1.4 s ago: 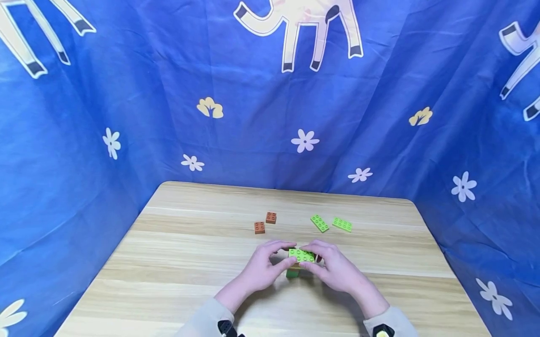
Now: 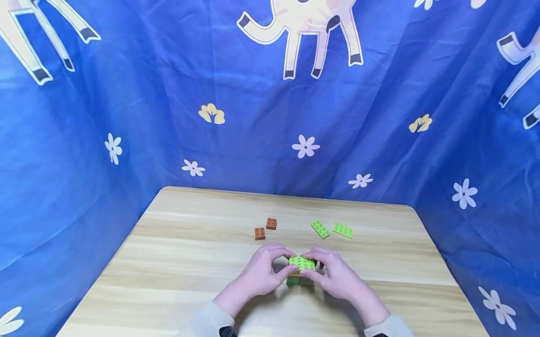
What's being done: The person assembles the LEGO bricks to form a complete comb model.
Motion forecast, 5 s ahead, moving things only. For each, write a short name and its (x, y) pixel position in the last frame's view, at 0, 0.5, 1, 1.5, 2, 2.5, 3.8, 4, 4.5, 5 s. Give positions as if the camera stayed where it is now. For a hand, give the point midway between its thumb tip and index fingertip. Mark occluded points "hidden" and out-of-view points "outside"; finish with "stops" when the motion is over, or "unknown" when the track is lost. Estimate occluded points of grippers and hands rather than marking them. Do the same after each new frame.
brown 2x2 LEGO brick: (260, 234) (260, 234) (260, 234) (260, 234) (260, 234) (259, 234) (274, 242) (281, 246) (291, 254) (295, 257)
left hand: (284, 264) (284, 264) (279, 255) (265, 239) (251, 233) (249, 233) (265, 242) (273, 246) (284, 255) (287, 259)

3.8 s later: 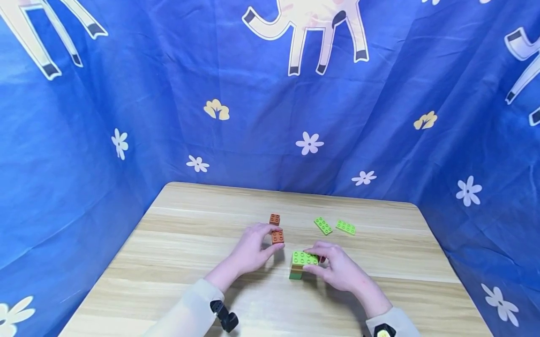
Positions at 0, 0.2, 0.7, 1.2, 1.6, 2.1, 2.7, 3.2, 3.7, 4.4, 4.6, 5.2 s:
brown 2x2 LEGO brick: (278, 237) (285, 241) (295, 249) (299, 252) stops
left hand: (269, 238) (276, 241) (287, 250) (291, 254) (293, 256) stops
right hand: (289, 262) (289, 262) (289, 262) (288, 262) (289, 263) (289, 261) (290, 261) (290, 260) (289, 261) (290, 260) (297, 256) (310, 240)

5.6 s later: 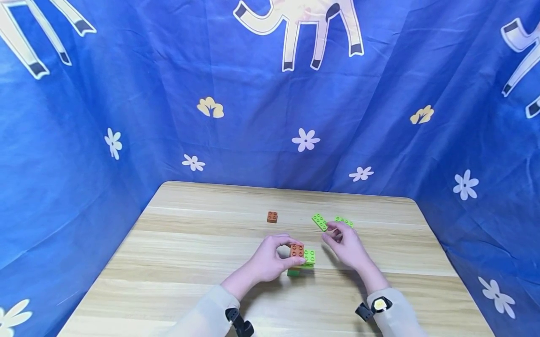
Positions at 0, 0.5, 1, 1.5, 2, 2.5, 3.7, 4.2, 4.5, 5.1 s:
lime green 2x4 LEGO plate: (321, 223) (321, 223) (322, 223) (321, 223) (323, 223) (325, 223) (314, 229) (312, 236) (308, 241) (305, 246)
right hand: (311, 231) (310, 227) (308, 224) (306, 224) (309, 223) (311, 223) (302, 230) (298, 237) (294, 242) (291, 246)

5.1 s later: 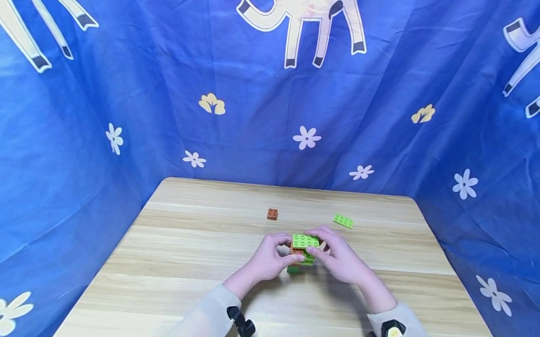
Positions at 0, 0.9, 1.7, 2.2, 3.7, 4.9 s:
left hand: (290, 255) (289, 256) (286, 245) (287, 246) (285, 245) (262, 215)

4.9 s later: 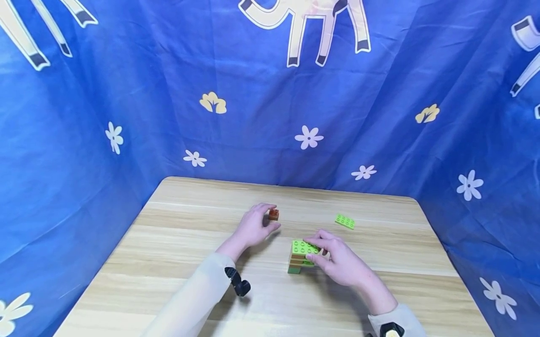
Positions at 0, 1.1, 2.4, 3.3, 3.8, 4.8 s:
brown 2x2 LEGO brick: (273, 214) (273, 216) (286, 221) (299, 242) stops
left hand: (263, 215) (262, 216) (277, 220) (291, 243) stops

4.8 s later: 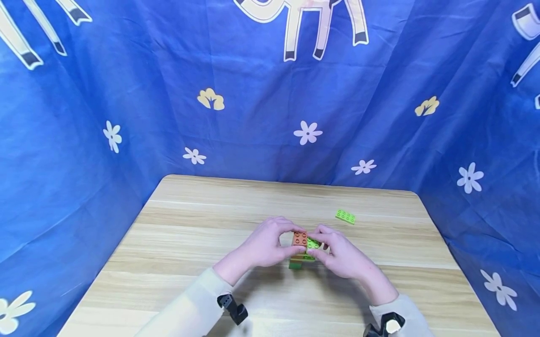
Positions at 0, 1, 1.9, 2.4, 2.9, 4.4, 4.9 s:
right hand: (291, 244) (291, 243) (290, 243) (293, 243) (307, 235) (334, 218) (335, 217)

